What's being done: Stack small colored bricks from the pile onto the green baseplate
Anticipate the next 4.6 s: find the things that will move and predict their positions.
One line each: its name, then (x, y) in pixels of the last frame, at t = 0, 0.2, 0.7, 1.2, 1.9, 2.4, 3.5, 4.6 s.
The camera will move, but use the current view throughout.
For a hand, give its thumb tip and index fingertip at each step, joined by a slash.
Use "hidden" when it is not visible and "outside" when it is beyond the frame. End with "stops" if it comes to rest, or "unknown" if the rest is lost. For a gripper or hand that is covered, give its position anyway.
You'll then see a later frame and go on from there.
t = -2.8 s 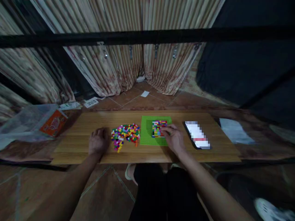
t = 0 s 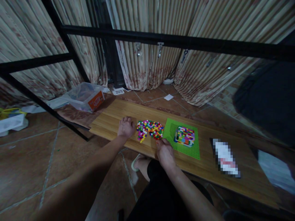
long white brick: hidden hidden hidden (146, 131) (153, 147) hidden (154, 143) hidden
right hand: (160, 145)/(155, 143) (156, 136)/(153, 136) (149, 132)/(145, 130) (149, 132)/(147, 132) (161, 143)/(155, 145) (151, 145)/(157, 142) (158, 146)/(153, 144) (155, 144)/(155, 143)

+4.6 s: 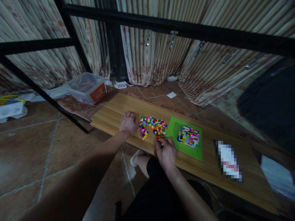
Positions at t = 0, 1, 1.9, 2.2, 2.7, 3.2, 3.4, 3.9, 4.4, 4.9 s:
right hand: (158, 142)/(157, 141) (159, 138)/(159, 138) (161, 132)/(159, 131) (156, 127)/(152, 126) (158, 128)/(153, 127) (156, 138)/(154, 138) (160, 141)/(158, 142) (163, 146)/(161, 147) (163, 146)/(158, 147) (162, 144)/(158, 143)

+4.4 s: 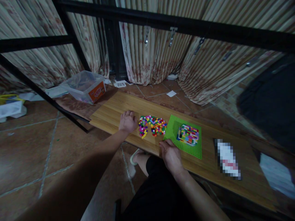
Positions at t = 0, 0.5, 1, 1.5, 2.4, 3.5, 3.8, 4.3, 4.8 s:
long white brick: hidden hidden hidden (162, 144) hidden (149, 127) stops
right hand: (162, 145)/(158, 146) (161, 143)/(158, 142) (154, 127)/(151, 125) (163, 145)/(161, 144) (160, 145)/(157, 145) (156, 122)/(153, 124) (158, 132)/(155, 132) (155, 136)/(154, 138) (157, 139)/(153, 140)

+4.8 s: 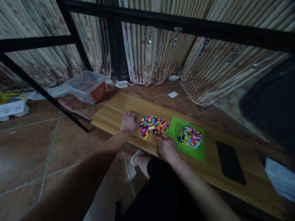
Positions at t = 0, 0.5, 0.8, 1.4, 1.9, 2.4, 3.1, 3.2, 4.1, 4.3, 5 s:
small purple brick: hidden hidden hidden hidden (156, 144) (159, 144) (160, 137) (161, 135) hidden hidden hidden
right hand: (159, 140)/(155, 141) (159, 141)/(155, 141) (155, 132)/(153, 131) (150, 140)/(143, 137) (159, 143)/(156, 141) (159, 145)/(157, 144) (159, 139)/(158, 137) (159, 137)/(159, 133) (160, 132)/(160, 131) (160, 130)/(160, 130) (156, 124)/(153, 123)

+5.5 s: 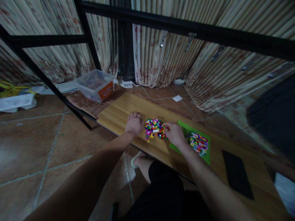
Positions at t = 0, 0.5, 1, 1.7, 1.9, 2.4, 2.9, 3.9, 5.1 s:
small pink brick: hidden hidden hidden hidden hidden hidden (153, 131) (157, 127) hidden
right hand: (166, 128)/(161, 126) (158, 127)/(157, 128) (161, 127)/(159, 127) (162, 126)/(160, 126) (158, 126)/(156, 124) (150, 130)/(147, 128) (155, 129)/(152, 128) (159, 128)/(158, 127) (157, 129)/(157, 128)

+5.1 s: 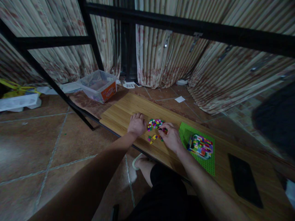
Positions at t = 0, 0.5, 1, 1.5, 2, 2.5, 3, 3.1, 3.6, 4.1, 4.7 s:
right hand: (160, 130)/(159, 130) (166, 126)/(164, 126) (164, 130)/(163, 127) (168, 133)/(169, 127) (168, 133)/(171, 128) (167, 131)/(168, 129) (163, 127)/(165, 127) (162, 127)/(164, 126) (165, 133)/(166, 129) (165, 133)/(166, 131) (164, 129)/(167, 129)

